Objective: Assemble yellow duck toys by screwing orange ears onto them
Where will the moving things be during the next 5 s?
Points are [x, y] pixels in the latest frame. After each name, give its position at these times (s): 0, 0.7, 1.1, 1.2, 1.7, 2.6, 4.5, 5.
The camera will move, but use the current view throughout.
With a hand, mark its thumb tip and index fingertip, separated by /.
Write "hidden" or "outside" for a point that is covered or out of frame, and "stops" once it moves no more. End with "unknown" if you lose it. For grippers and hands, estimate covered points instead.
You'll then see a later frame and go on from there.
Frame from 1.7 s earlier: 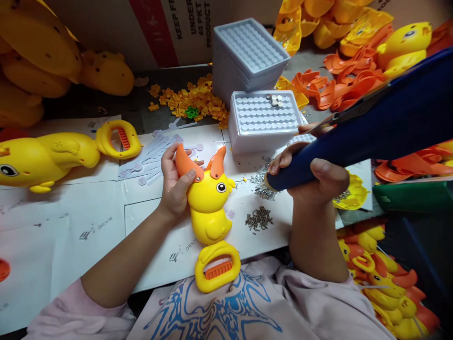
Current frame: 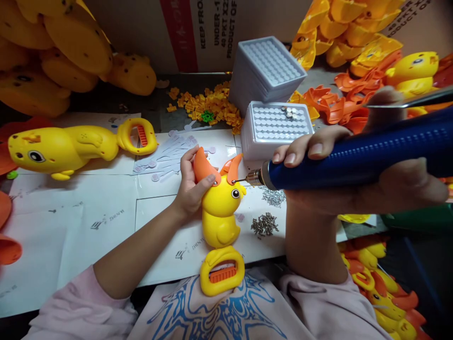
blue electric screwdriver: [361, 158] [364, 158] [366, 166] [364, 171] [373, 155] hidden outside outside
left hand: [214, 179]/[199, 150] [215, 180]/[199, 150] [217, 181]/[201, 152] [218, 181]/[201, 152] [219, 182]/[202, 152] [215, 176]/[201, 148] [98, 188]/[62, 174] [77, 165]/outside

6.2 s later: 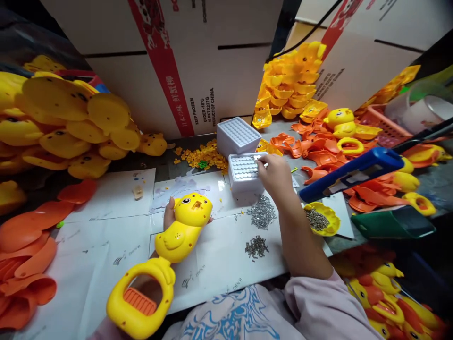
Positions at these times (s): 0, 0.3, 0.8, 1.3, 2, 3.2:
yellow duck toy body with ring handle: [173, 244] [186, 249] [195, 244] [180, 241] [178, 239] [188, 242]
left hand: [174, 198]/[197, 199] [177, 203]/[209, 209] [198, 213]/[197, 197] [184, 206]/[190, 198] [185, 205]/[199, 202] [192, 208]/[201, 206]
right hand: [255, 165]/[250, 168] [211, 210]/[210, 214] [213, 208]/[217, 212] [259, 163]/[252, 158] [259, 164]/[255, 167] [212, 212]/[208, 210]

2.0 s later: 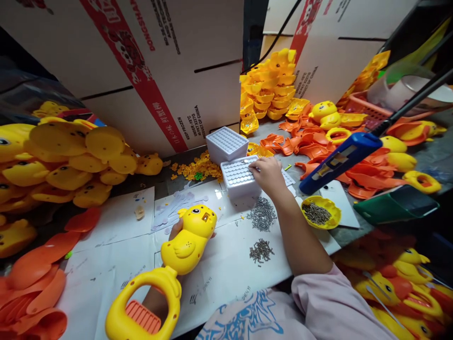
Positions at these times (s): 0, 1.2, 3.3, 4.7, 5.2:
yellow duck toy body with ring handle: [180, 254] [190, 255] [151, 257] [197, 258] [202, 240]
left hand: [184, 219]/[197, 213] [190, 220]/[200, 217] [146, 217]/[165, 207] [183, 224]/[180, 209] [185, 220]/[181, 213]
right hand: [251, 167]/[247, 171] [210, 221]/[206, 220] [169, 181]/[170, 184] [205, 218]/[209, 221] [207, 222]/[202, 214]

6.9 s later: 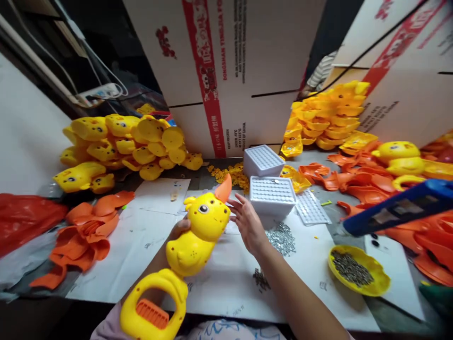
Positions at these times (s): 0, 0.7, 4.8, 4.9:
large orange beak piece: hidden [243, 205] hidden [221, 196]
right hand: [242, 203]/[232, 197] [238, 208]/[244, 198] [299, 158]/[303, 153] [306, 153]/[307, 144]

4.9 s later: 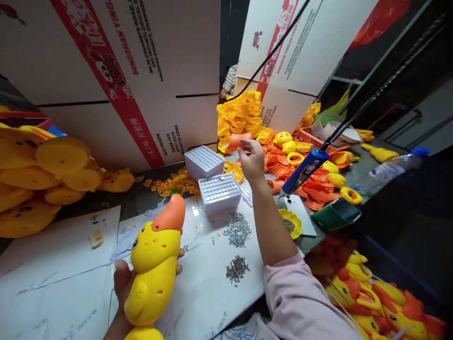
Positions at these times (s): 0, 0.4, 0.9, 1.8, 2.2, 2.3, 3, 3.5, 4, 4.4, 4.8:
yellow duck toy body with ring handle: [150, 297] [163, 292] [163, 298] [178, 296] [176, 297] [176, 298] [147, 282] [112, 264] [109, 271] [117, 268] [139, 271]
large orange beak piece: [171, 213] [179, 198] [176, 209] [168, 226] [164, 227] [163, 227] [126, 212] [77, 217] [64, 218] [79, 214] [126, 210]
small orange beak piece: [238, 142] [184, 212] [188, 221] [175, 216] [173, 217] [173, 217] [158, 207] [97, 214] [106, 207] [117, 206] [155, 207]
thin white plastic pull tab: hidden hidden hidden hidden hidden hidden hidden hidden hidden [179, 220] [195, 226]
left hand: [117, 262]/[156, 242] [157, 255]/[176, 247] [165, 259]/[182, 244] [187, 272]/[156, 231] [187, 269]/[156, 239] [187, 269]/[156, 241] [116, 252]/[154, 233] [58, 256]/[106, 231] [60, 250]/[110, 228] [77, 247]/[112, 226] [111, 242]/[145, 219]
right hand: [239, 149]/[237, 141] [182, 205]/[188, 195] [179, 218]/[177, 206] [160, 233]/[153, 206] [157, 232]/[158, 213] [157, 230]/[158, 212] [155, 248]/[160, 237] [145, 329]/[145, 310] [176, 224]/[179, 216] [182, 225]/[184, 216] [201, 231]/[191, 231]

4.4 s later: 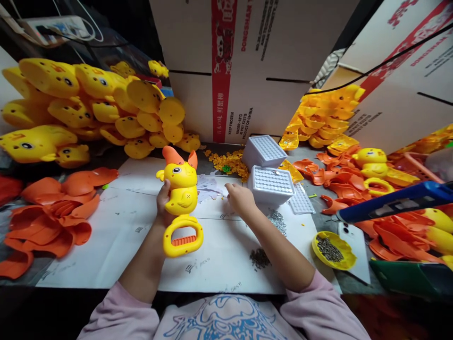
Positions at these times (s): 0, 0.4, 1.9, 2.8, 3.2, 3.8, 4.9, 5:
yellow duck toy body with ring handle: [181, 202] [192, 212] [204, 239] [213, 236] stops
large orange beak piece: [172, 155] [196, 165] [216, 182] [226, 183] stops
small orange beak piece: [193, 160] [215, 172] [237, 190] [240, 193] stops
thin white plastic pull tab: [224, 192] [237, 203] [240, 210] [257, 208] [257, 220] [263, 233] [246, 242] [235, 241]
left hand: [167, 175]/[185, 173] [184, 182]/[204, 178] [195, 211]/[213, 203] [217, 207]/[224, 203] [217, 207]/[224, 201] [220, 210]/[219, 198] [221, 211]/[223, 202] [222, 211]/[225, 204]
right hand: [225, 196]/[228, 191] [241, 209]/[232, 205] [234, 210]/[235, 216] [249, 206]/[250, 207] [245, 213]/[245, 213] [244, 216]/[244, 219] [241, 214]/[242, 210] [239, 215]/[242, 211]

